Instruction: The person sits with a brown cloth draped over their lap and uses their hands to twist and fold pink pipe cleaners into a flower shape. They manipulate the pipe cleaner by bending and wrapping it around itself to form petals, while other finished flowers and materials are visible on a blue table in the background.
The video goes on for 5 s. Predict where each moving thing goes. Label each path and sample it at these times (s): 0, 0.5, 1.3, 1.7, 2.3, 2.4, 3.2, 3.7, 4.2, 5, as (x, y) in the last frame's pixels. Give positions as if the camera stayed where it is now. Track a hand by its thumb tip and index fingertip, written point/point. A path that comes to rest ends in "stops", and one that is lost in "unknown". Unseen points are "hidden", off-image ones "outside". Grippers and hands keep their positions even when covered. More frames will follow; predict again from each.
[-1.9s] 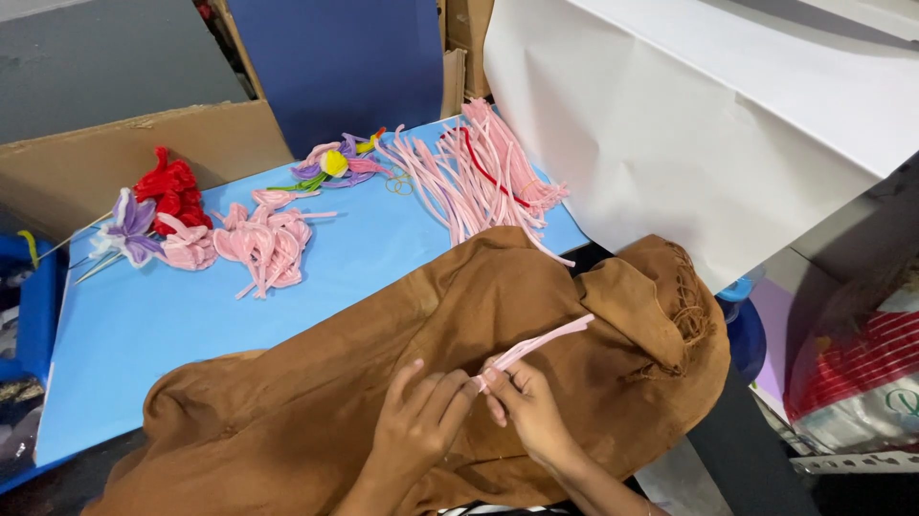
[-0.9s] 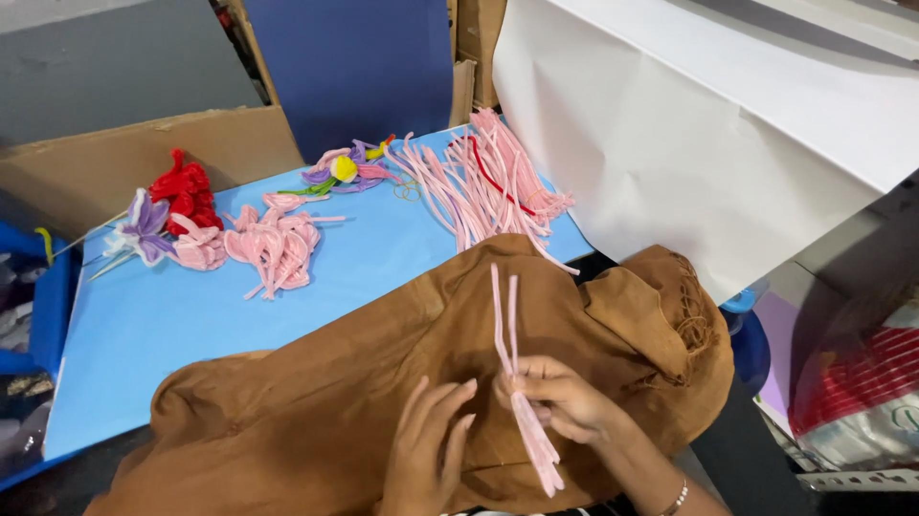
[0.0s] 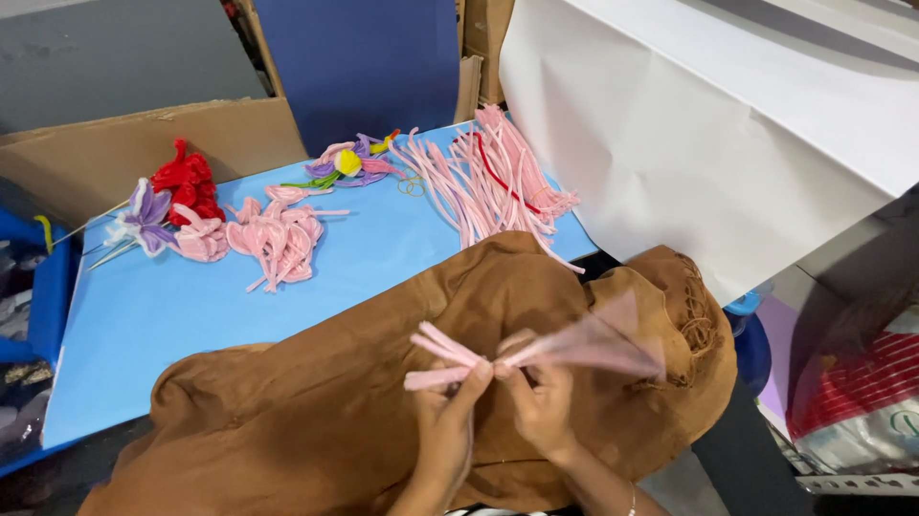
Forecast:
pink pipe cleaner petal: (488, 367) (466, 342) (497, 370) (509, 384) (502, 373) (505, 374) (505, 374) (510, 377) (504, 378) (489, 366)
left hand: (484, 366)/(483, 369) (459, 338)/(464, 337) (506, 375)/(501, 366) (514, 392)/(513, 396) (498, 374)/(504, 376) (502, 378)/(507, 382) (512, 374)/(514, 370) (519, 384)/(521, 377) (510, 384)/(514, 381) (476, 371)/(484, 355)
right hand: (501, 363)/(496, 369) (476, 345)/(473, 345) (512, 367)/(501, 357) (512, 376)/(513, 381) (517, 364)/(508, 351) (519, 365)/(507, 347) (519, 353)/(517, 341) (529, 347)/(525, 348) (515, 362)/(509, 332) (506, 341)/(495, 343)

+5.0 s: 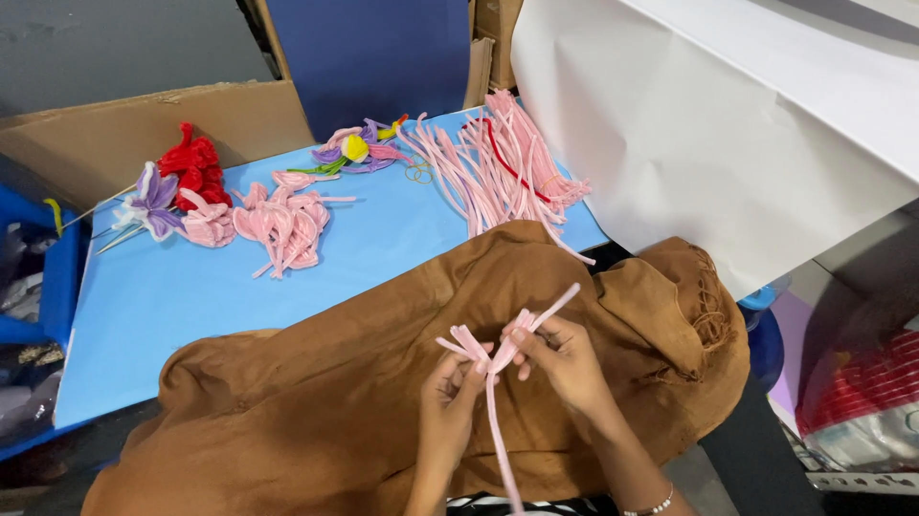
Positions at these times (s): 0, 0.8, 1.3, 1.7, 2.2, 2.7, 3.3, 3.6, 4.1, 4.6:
pink pipe cleaner petal: (497, 357) (492, 359) (493, 364) (495, 359) (523, 329) (499, 359) (485, 360) (483, 367) (476, 367) (478, 381)
left hand: (483, 362)/(492, 346) (476, 361)/(492, 344) (483, 361)/(473, 349) (494, 357)/(458, 350) (453, 377)/(453, 376) (464, 368)/(460, 361) (485, 379)/(488, 368) (490, 388)/(501, 368) (488, 385)/(496, 370) (490, 403)/(505, 398)
right hand: (514, 332)/(503, 334) (488, 353)/(491, 372) (487, 362)/(490, 370) (497, 350)/(499, 368) (526, 315)/(517, 319) (514, 341)/(503, 349) (493, 349)/(490, 331) (493, 342)/(481, 338) (492, 340)/(490, 341) (482, 359)/(473, 362)

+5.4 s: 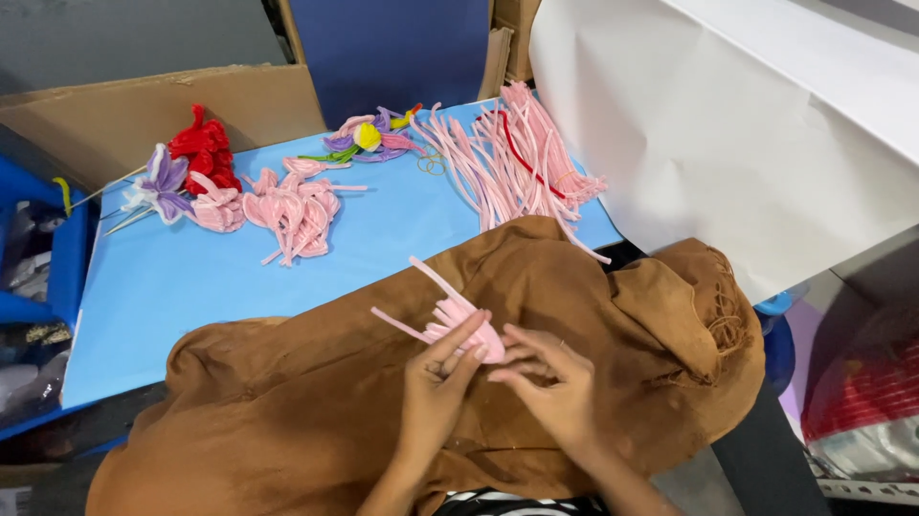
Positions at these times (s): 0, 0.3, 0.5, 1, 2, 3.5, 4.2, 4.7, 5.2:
pink pipe cleaner petal: (470, 334) (484, 335) (484, 338) (491, 358) (512, 413) (506, 409) (498, 365) (500, 368) (503, 388)
left hand: (483, 352)/(485, 316) (501, 353)/(495, 316) (503, 355)/(493, 320) (507, 380)/(517, 363) (528, 430)/(550, 400) (503, 421)/(486, 396) (510, 370)/(503, 354) (506, 371)/(503, 366) (512, 386)/(507, 388)
right hand: (495, 372)/(507, 333) (509, 364)/(523, 347) (522, 358)/(521, 351) (519, 356)/(508, 325) (528, 383)/(501, 362) (521, 393)/(516, 387) (516, 355)/(507, 351) (520, 360)/(515, 361) (508, 364)/(512, 365)

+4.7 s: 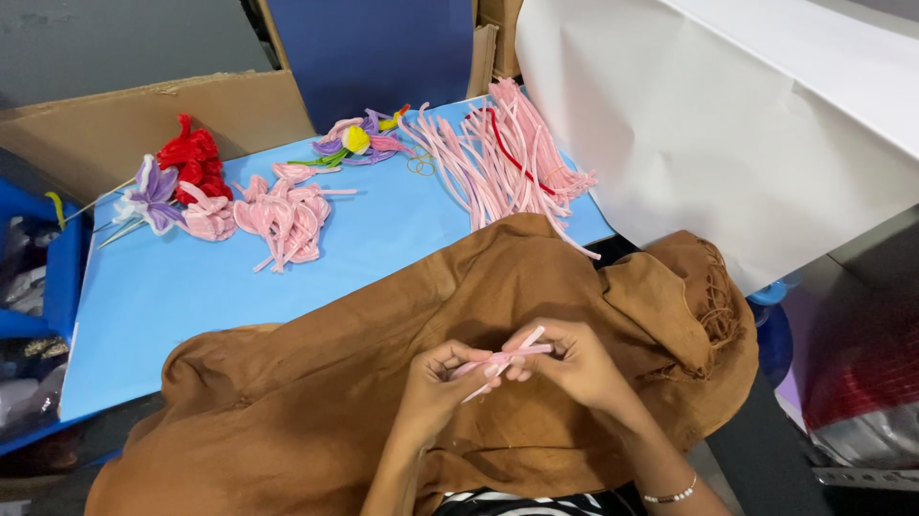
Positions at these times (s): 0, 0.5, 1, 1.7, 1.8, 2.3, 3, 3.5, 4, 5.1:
pink pipe cleaner petal: (490, 367) (494, 387) (471, 358) (482, 368) (481, 368) (479, 379) (482, 387) (479, 382) (473, 382) (470, 350)
left hand: (496, 369)/(493, 364) (502, 384)/(497, 386) (473, 353)/(476, 339) (480, 364)/(485, 356) (480, 365)/(484, 358) (476, 373)/(478, 366) (479, 383)/(477, 374) (473, 378)/(477, 367) (476, 379)/(483, 380) (472, 347)/(474, 347)
right hand: (508, 358)/(505, 359) (498, 363)/(501, 363) (490, 360)/(480, 360) (495, 378)/(492, 384) (495, 379)/(492, 385) (489, 385)/(488, 392) (496, 410)/(498, 405) (495, 382)/(492, 390) (474, 361)/(480, 368) (460, 323)/(468, 328)

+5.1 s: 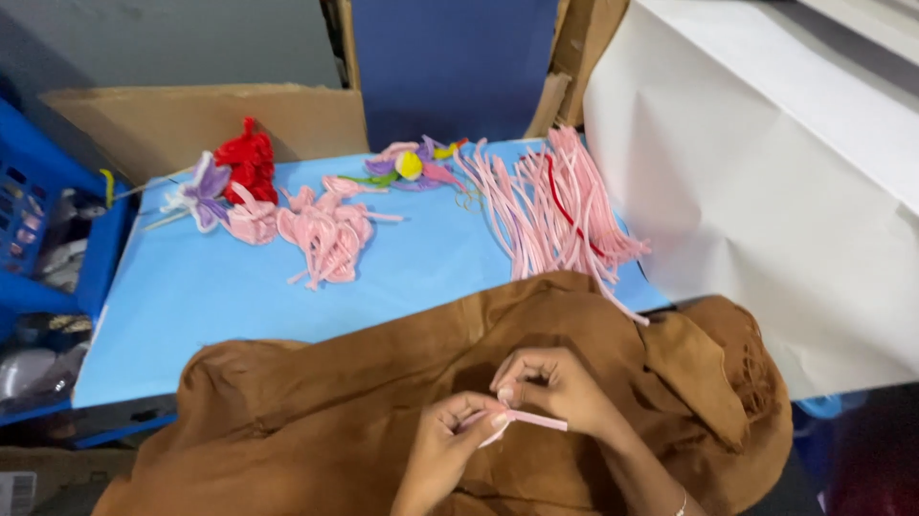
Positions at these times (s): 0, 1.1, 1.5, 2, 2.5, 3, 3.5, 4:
pink pipe cleaner petal: (503, 421) (504, 408) (504, 407) (493, 427) (491, 421) (488, 415) (478, 413) (463, 399)
left hand: (504, 417)/(506, 416) (499, 404)/(507, 403) (504, 411)/(500, 410) (492, 426)/(490, 426) (485, 413)/(487, 406) (491, 411)/(492, 410) (486, 411)/(469, 385) (476, 400)/(465, 367)
right hand: (498, 392)/(505, 398) (504, 402)/(515, 406) (511, 399)/(514, 384) (499, 428)/(495, 416) (495, 415)/(495, 425) (500, 413)/(500, 409) (508, 406)/(511, 397) (484, 420)/(486, 409)

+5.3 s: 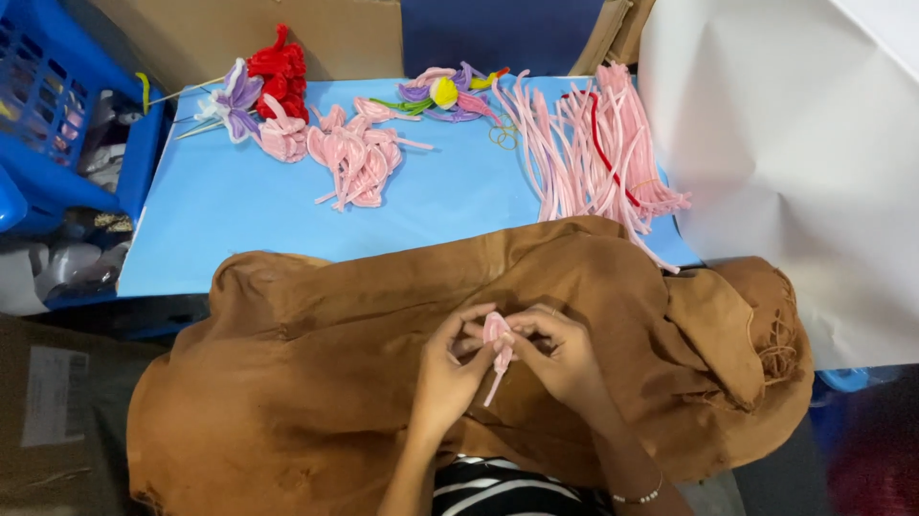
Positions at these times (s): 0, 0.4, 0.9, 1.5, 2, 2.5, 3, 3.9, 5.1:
pink pipe cleaner petal: (497, 338) (500, 337) (491, 328) (487, 324) (502, 317) (500, 319) (488, 308) (486, 339) (475, 343)
left hand: (501, 337)/(496, 310) (495, 334)/(497, 316) (480, 322)/(483, 303) (478, 325)/(485, 306) (510, 344)/(518, 316) (498, 337)/(502, 299) (487, 327)/(475, 282) (493, 339)/(512, 336) (487, 350)/(505, 359)
right hand: (505, 336)/(501, 328) (508, 334)/(506, 319) (503, 316)/(496, 308) (496, 320)/(494, 300) (507, 300)/(505, 287) (507, 314)/(505, 286) (496, 304)/(503, 272) (495, 324)/(486, 322) (469, 322)/(459, 318)

